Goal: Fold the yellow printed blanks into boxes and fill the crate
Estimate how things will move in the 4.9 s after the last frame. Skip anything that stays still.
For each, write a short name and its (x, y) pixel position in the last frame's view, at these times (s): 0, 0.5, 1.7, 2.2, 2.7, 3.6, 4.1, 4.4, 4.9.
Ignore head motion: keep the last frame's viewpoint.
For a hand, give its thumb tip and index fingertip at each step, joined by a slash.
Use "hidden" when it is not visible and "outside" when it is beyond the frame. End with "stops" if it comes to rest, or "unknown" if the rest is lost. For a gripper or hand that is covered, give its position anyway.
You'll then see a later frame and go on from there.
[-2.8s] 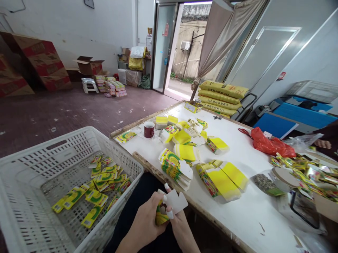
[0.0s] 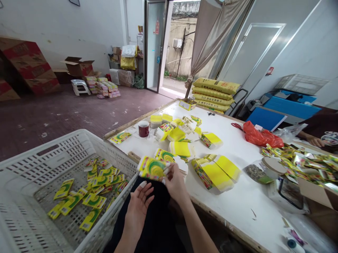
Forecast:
yellow printed carton: (154, 169) (129, 202) (153, 193) (161, 203) (162, 207) (159, 206) hidden hidden hidden
left hand: (133, 187)/(144, 184) (120, 192)/(132, 195) (132, 189)/(136, 182) (165, 219)/(163, 193) (159, 220)/(163, 196) (159, 218)/(161, 200) (137, 192)/(139, 188) (141, 191)/(140, 188) (144, 191)/(143, 189)
right hand: (164, 179)/(166, 169) (133, 233)/(138, 209) (168, 202)/(157, 197) (169, 198)/(175, 179) (160, 211)/(159, 187) (165, 214)/(159, 194) (174, 168)/(170, 163) (175, 167)/(170, 163) (172, 164)/(172, 160)

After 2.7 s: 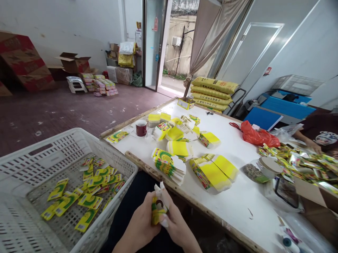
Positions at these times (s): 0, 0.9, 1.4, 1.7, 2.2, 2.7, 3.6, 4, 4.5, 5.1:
yellow printed carton: (166, 157) (166, 157) (166, 157) (165, 157) (164, 156) (136, 192) (136, 199) (145, 195) (150, 206) (158, 205)
left hand: (156, 221)/(160, 196) (156, 219)/(158, 200) (133, 192)/(135, 188) (138, 191)/(137, 188) (141, 191)/(140, 189) (126, 198)/(138, 183) (127, 198)/(137, 184) (140, 191)/(143, 192) (140, 202)/(138, 180) (162, 215)/(158, 189)
right hand: (157, 212)/(156, 187) (162, 215)/(156, 194) (171, 168)/(167, 162) (172, 166)/(168, 163) (169, 163)/(170, 159) (154, 198)/(155, 191) (137, 219)/(148, 202) (151, 201)/(153, 198) (166, 203)/(157, 205) (165, 197)/(160, 189)

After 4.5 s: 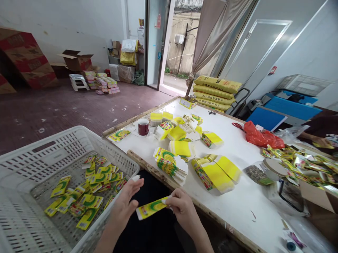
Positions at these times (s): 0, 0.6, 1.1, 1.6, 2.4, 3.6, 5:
yellow printed carton: (153, 207) (161, 205) (161, 203) (161, 205) (161, 209) (155, 214) (160, 210)
left hand: (143, 202)/(141, 180) (165, 216)/(161, 190) (162, 214)/(162, 196) (159, 218)/(162, 196) (159, 222)/(160, 197) (156, 226)/(157, 201) (158, 225)/(158, 202)
right hand: (169, 203)/(160, 205) (168, 198)/(163, 189) (162, 202)/(157, 190) (162, 202)/(156, 192) (161, 207)/(156, 194) (156, 212)/(153, 200) (165, 209)/(166, 190)

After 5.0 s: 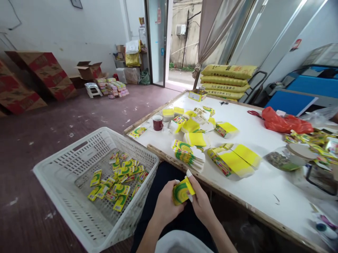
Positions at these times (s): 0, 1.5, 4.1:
yellow printed carton: (183, 190) (143, 170) hidden
yellow printed carton: (186, 149) (186, 149) (166, 148)
left hand: (182, 203)/(180, 185) (155, 177)/(138, 170) (156, 150)/(155, 152)
right hand: (187, 191)/(186, 176) (186, 176)/(184, 169) (172, 153)/(170, 153)

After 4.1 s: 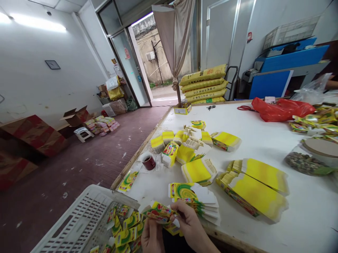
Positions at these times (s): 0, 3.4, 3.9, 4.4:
yellow printed carton: (161, 213) hidden hidden (123, 225)

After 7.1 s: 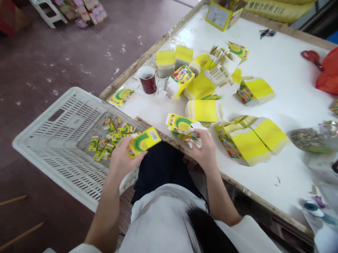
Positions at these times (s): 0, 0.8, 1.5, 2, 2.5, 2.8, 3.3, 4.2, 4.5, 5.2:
yellow printed carton: (182, 124) (157, 146) (169, 145) (172, 150) (175, 155) (171, 149) (169, 150) hidden hidden hidden
yellow printed carton: hidden (183, 125) (183, 125) (183, 125) (183, 125) (183, 125) (183, 125) (184, 124) (168, 135) (151, 149)
left hand: (145, 150)/(135, 136) (136, 159)/(155, 133) (143, 139)/(154, 136) (175, 161)/(170, 142) (173, 162)/(174, 147) (169, 156)/(167, 139) (170, 160)/(166, 143) (156, 147)/(136, 136) (157, 157)/(156, 137) (139, 148)/(155, 146)
right hand: (187, 140)/(189, 130) (170, 156)/(176, 151) (188, 149)/(184, 149) (183, 150)/(192, 132) (177, 154)/(170, 138) (179, 151)/(174, 136) (177, 157)/(172, 153) (190, 135)/(194, 130) (180, 148)/(183, 142) (159, 164)/(162, 155)

